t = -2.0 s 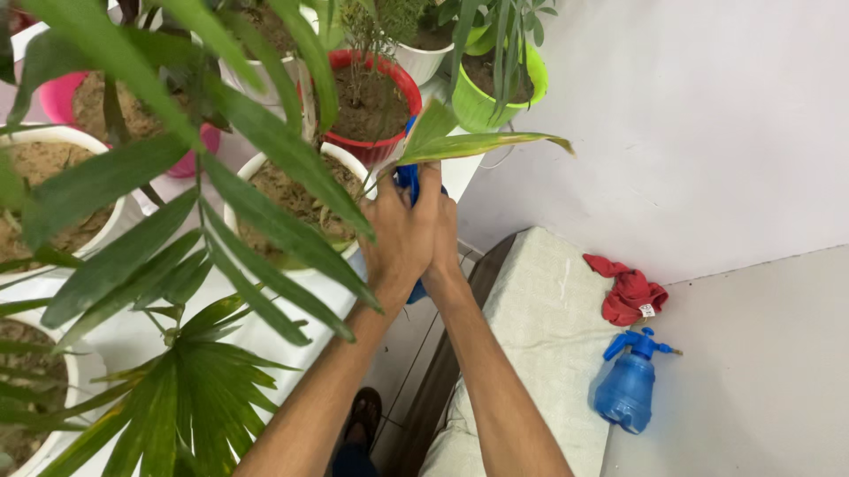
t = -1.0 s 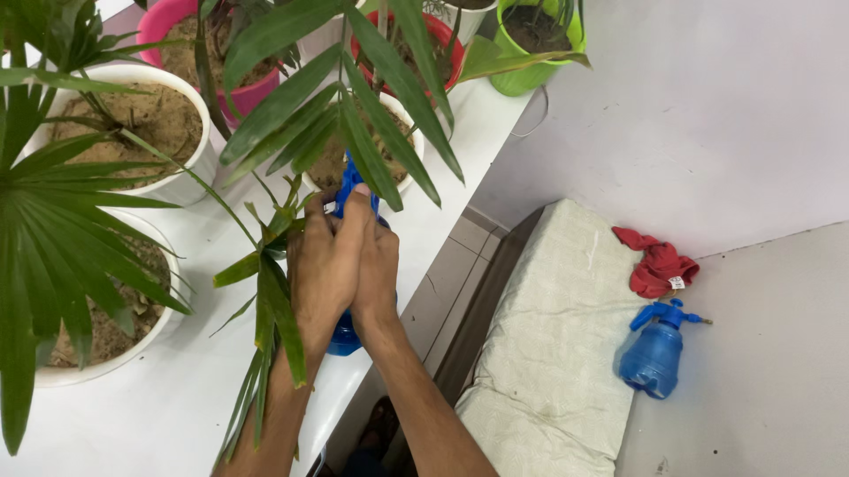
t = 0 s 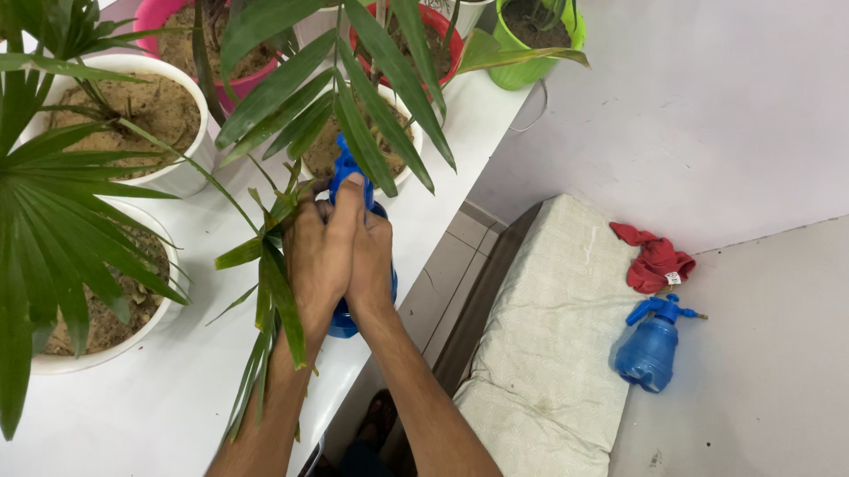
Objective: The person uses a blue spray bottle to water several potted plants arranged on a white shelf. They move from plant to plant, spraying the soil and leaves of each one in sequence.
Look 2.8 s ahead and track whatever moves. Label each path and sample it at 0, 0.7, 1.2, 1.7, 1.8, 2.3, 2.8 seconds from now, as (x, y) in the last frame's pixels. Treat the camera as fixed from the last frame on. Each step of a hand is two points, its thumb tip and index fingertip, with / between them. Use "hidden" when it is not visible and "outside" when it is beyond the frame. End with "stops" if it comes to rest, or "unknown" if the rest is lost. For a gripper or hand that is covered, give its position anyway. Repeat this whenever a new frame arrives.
blue pump spray bottle: (350, 241) (355, 240) (358, 241) (359, 239) (359, 240) (357, 243) (268, 196)
left hand: (352, 186)/(330, 194) (357, 185)/(331, 179) (364, 188)/(340, 188) (376, 191)/(345, 187) (377, 191)/(345, 182) (372, 187)/(344, 190) (253, 119)/(247, 138)
right hand: (349, 198)/(319, 228) (358, 194)/(327, 216) (365, 197)/(329, 214) (375, 196)/(340, 212) (375, 200)/(344, 209) (373, 195)/(339, 209) (266, 152)/(252, 171)

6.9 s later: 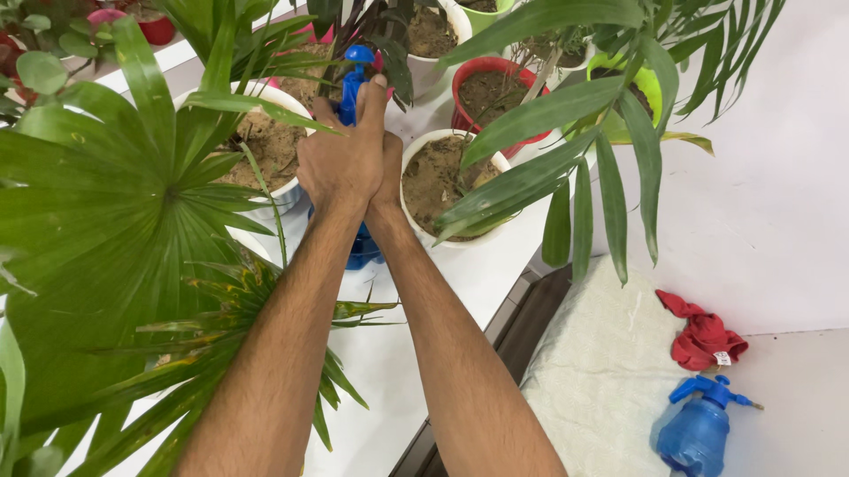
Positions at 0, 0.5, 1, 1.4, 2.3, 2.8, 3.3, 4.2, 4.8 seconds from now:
left hand: (380, 86)/(331, 105) (377, 90)/(341, 109) (374, 96)/(340, 109) (378, 89)/(337, 105) (368, 84)/(331, 109) (365, 80)/(331, 104) (363, 85)/(333, 103) (363, 99)/(337, 100) (366, 80)/(330, 103)

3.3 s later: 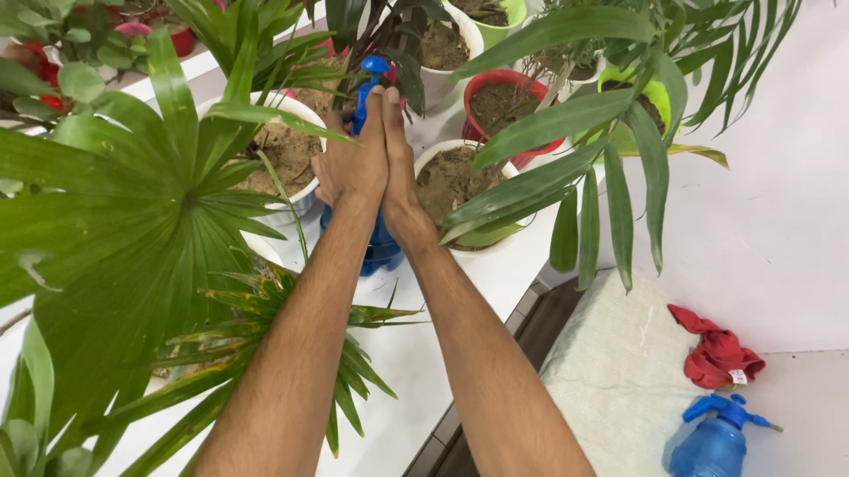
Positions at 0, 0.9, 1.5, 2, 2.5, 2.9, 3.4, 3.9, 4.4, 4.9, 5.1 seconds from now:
left hand: (382, 91)/(350, 107) (382, 105)/(354, 104) (386, 87)/(347, 107) (387, 81)/(339, 112) (377, 91)/(342, 115) (382, 102)/(340, 113) (394, 101)/(341, 119) (394, 99)/(339, 117) (386, 107)/(343, 118) stops
right hand: (400, 101)/(371, 93) (391, 79)/(366, 112) (377, 114)/(356, 140) (362, 136)/(349, 139) (351, 143)/(346, 146) (351, 137)/(343, 142) (353, 139)/(343, 145) (354, 134)/(342, 144) (356, 132)/(341, 144) (362, 129)/(343, 143) (365, 127)/(343, 146)

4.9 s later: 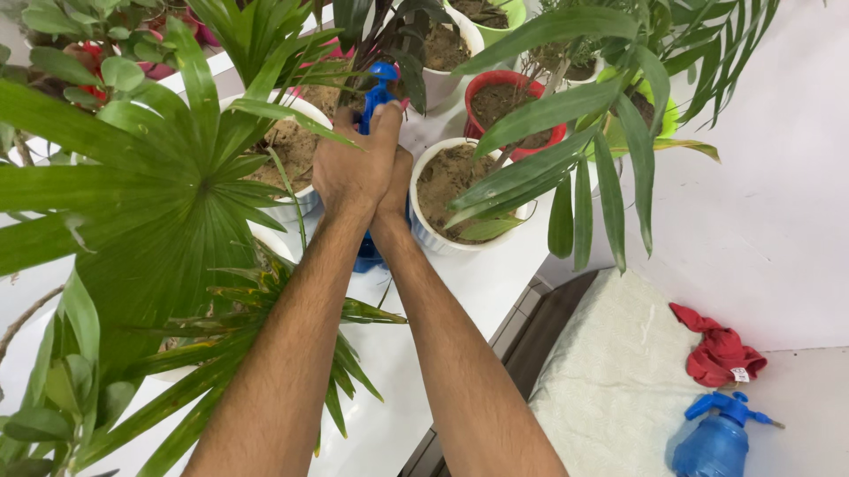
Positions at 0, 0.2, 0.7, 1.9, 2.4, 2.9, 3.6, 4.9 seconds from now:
left hand: (395, 107)/(355, 120) (396, 107)/(362, 118) (399, 106)/(361, 119) (393, 109)/(358, 118) (403, 100)/(351, 116) (391, 104)/(344, 107) (402, 100)/(355, 118) (387, 103)/(355, 117)

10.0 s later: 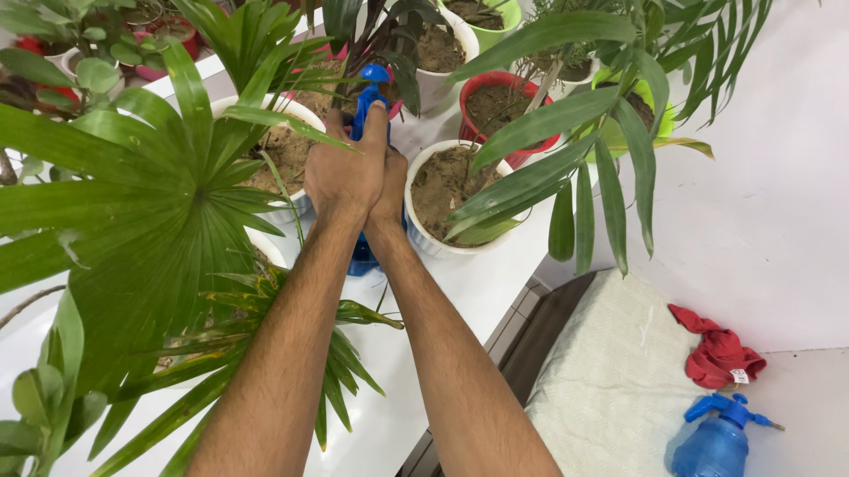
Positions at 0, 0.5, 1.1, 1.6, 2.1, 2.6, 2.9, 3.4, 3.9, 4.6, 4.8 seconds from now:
blue pump spray bottle: (365, 172) (365, 173) (364, 173) (364, 174) (367, 173) (366, 173) (368, 174) (367, 175) (369, 172) (352, 230) (401, 307)
left hand: (381, 108)/(342, 119) (380, 110)/(344, 123) (378, 111)/(342, 121) (377, 112)/(338, 118) (381, 113)/(342, 119) (383, 108)/(351, 123) (379, 112)/(352, 124) (378, 113)/(353, 126) (371, 119)/(339, 119) (358, 241)/(320, 218) (397, 308)/(375, 273)
right hand: (347, 153)/(346, 153) (348, 154)/(348, 157) (349, 151)/(346, 158) (350, 152)/(349, 159) (354, 151)/(350, 158) (355, 150)/(352, 161) (355, 151)/(350, 160) (351, 154)/(348, 155) (347, 157)/(349, 161) (350, 253)/(325, 262) (405, 323)/(368, 337)

